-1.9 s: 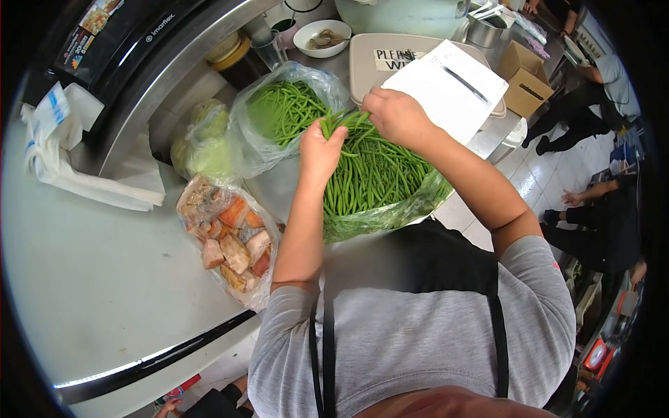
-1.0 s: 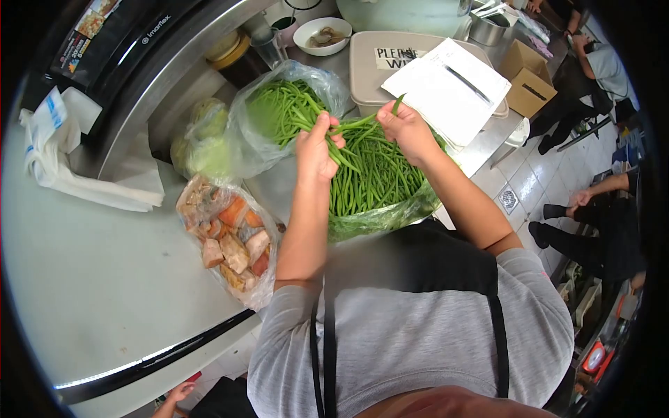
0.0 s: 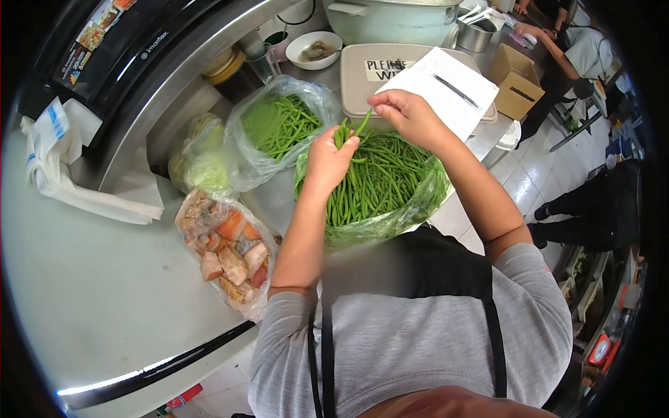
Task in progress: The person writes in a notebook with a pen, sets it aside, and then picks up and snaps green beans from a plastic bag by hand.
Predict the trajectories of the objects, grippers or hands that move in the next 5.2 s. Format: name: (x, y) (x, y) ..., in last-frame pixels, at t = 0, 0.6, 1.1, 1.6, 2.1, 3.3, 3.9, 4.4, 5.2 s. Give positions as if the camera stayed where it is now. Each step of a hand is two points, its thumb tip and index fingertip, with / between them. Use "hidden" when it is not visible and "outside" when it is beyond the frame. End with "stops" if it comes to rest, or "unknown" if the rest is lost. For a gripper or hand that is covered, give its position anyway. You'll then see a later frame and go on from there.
notebook with dark emblem cover: (441, 94) (441, 94) (441, 94) (441, 94) (441, 94) (441, 94) (441, 94) (441, 94) (455, 77)
bunch of green beans: (343, 137) (319, 148) (320, 149) (303, 157) (338, 141) (321, 141) (314, 150) (324, 152) (304, 158)
left hand: (354, 139)/(348, 134) (324, 129)/(327, 131) (316, 128)/(317, 127) (299, 135)/(301, 140) (347, 146)/(346, 143) (331, 140)/(325, 138) (313, 135)/(313, 132) (324, 136)/(324, 136) (301, 137)/(301, 137)
right hand: (378, 110)/(374, 107) (368, 136)/(374, 140) (360, 150)/(363, 161) (364, 142)/(364, 136) (358, 139)/(358, 134) (360, 140)/(358, 137) (353, 143)/(350, 141) (356, 204)/(363, 198) (437, 97)/(450, 80)

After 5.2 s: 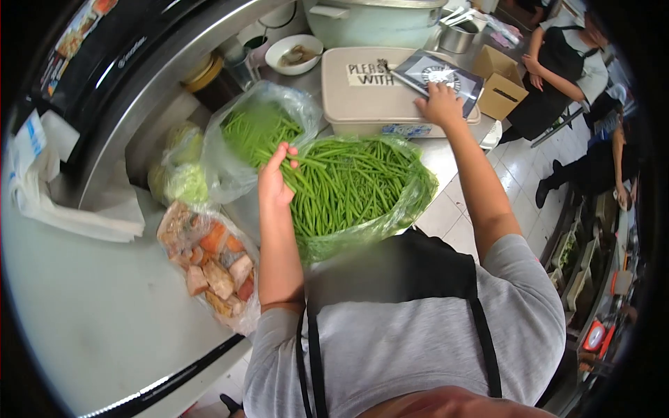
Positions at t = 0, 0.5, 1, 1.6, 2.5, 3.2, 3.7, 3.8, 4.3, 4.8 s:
bunch of green beans: (286, 167) (284, 174) (318, 162) (332, 165) (336, 165) (345, 165) (339, 167) (329, 168) (332, 171) (310, 181)
left hand: (282, 146)/(283, 145) (275, 152)/(277, 153) (325, 154)/(322, 150) (332, 147)/(327, 145) (339, 148)/(336, 140) (363, 170)/(361, 162) (352, 172)/(351, 165) (345, 172)/(344, 163) (348, 174)/(346, 167) (308, 161)/(306, 154)
right hand: (421, 101)/(433, 83) (339, 163)/(341, 157) (348, 174)/(350, 174) (381, 137)/(378, 143) (443, 89)/(453, 79) (378, 166)/(382, 161) (381, 195)/(396, 188) (399, 135)/(409, 136) (433, 115)/(428, 109) (356, 162)/(346, 144)

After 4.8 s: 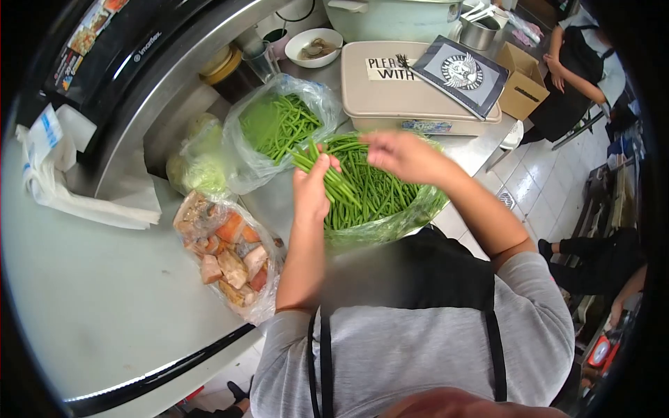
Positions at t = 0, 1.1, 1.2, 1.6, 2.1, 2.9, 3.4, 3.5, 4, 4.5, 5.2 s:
large green plastic bag of beans: (376, 190) (376, 190) (376, 190) (376, 190) (373, 193) (358, 190) (371, 189) stops
left hand: (325, 155)/(323, 148) (312, 96)/(299, 82) (308, 79)/(288, 63) (332, 134)/(321, 123) (319, 152)/(316, 149) (286, 144)/(281, 141) (341, 118)/(340, 120) (342, 116)/(340, 119) (328, 113)/(331, 115) (360, 171)/(355, 176) (351, 141)/(356, 140)
right hand: (373, 158)/(363, 139) (386, 178)/(386, 175) (387, 178)/(386, 175) (388, 170)/(386, 166) (405, 164)/(408, 141) (349, 163)/(343, 143) (367, 173)/(361, 157) (367, 171)/(361, 156) (383, 172)/(383, 169) (387, 167)/(385, 158) (377, 171)/(372, 178)

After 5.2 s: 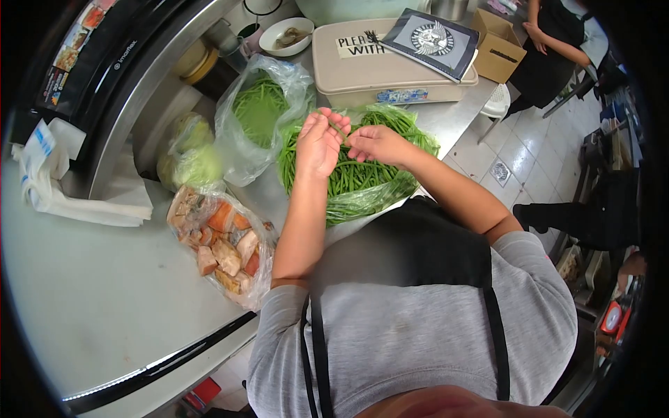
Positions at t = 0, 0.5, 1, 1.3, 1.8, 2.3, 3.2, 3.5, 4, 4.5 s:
bunch of green beans: hidden hidden hidden hidden (355, 148) (338, 129) (355, 147) (344, 140) (319, 142) (275, 168)
left hand: (322, 114)/(326, 112) (325, 110)/(329, 108) (363, 162)/(356, 153) (355, 160)/(348, 159) (358, 151)/(351, 150) (334, 114)/(335, 118) (352, 146)/(347, 142) (342, 144)/(337, 138) (327, 150)/(320, 146) (285, 170)/(284, 175)
right hand: (352, 140)/(348, 148) (357, 121)/(357, 129) (383, 168)/(390, 163) (378, 163)/(386, 159) (374, 152)/(382, 146) (364, 139)/(366, 146) (373, 156)/(380, 145) (368, 141)/(372, 138) (361, 109)/(362, 121) (320, 176)/(327, 183)

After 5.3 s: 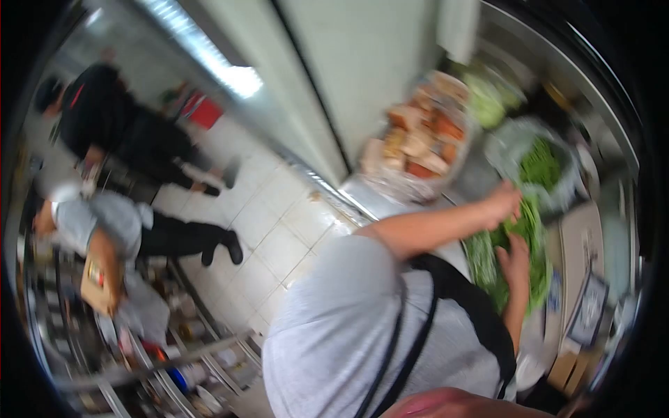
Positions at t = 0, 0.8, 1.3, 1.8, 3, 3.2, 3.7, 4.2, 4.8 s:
bunch of green beans: (512, 214) (538, 253) (538, 245) (535, 239) (537, 227) (544, 239) (551, 260) (559, 254) (539, 221)
left hand: (520, 192)/(519, 195) (541, 262)/(537, 262) (541, 252)/(537, 253) (549, 230)/(547, 237) (547, 222)/(541, 228) (554, 232)/(548, 238) (560, 249)/(556, 256) (568, 243)/(563, 249) (548, 221)/(538, 223)
right hand: (503, 250)/(511, 233) (553, 275)/(555, 271) (550, 276)/(549, 275) (531, 262)/(528, 266) unknown

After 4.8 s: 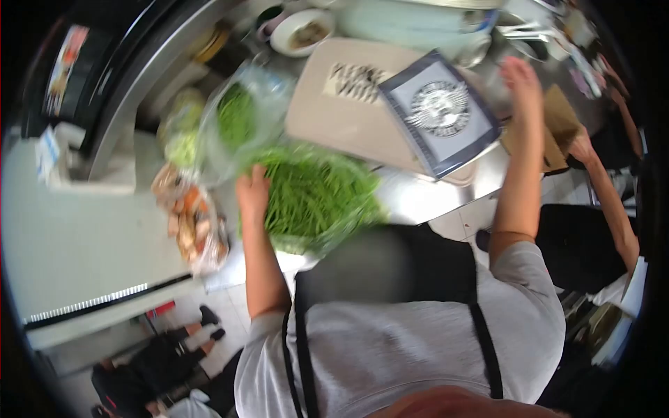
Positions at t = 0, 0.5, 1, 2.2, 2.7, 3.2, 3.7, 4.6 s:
bunch of green beans: (254, 176) (293, 180) (255, 193) (248, 194) (274, 195) (257, 195) (240, 192) (254, 188)
left hand: (256, 165)/(263, 170) (296, 188)/(293, 181) (253, 199)/(251, 192) (255, 192)/(259, 195) (271, 204)/(271, 190) (264, 201)/(270, 198) (227, 180)/(234, 180) (261, 187)/(267, 186)
right hand: (507, 60)/(505, 57) (315, 190)/(314, 180) (287, 197)/(293, 193) (260, 196)/(264, 201) (292, 206)/(300, 201) (259, 204)/(270, 204) (271, 200)/(281, 201) (291, 185)/(299, 182)

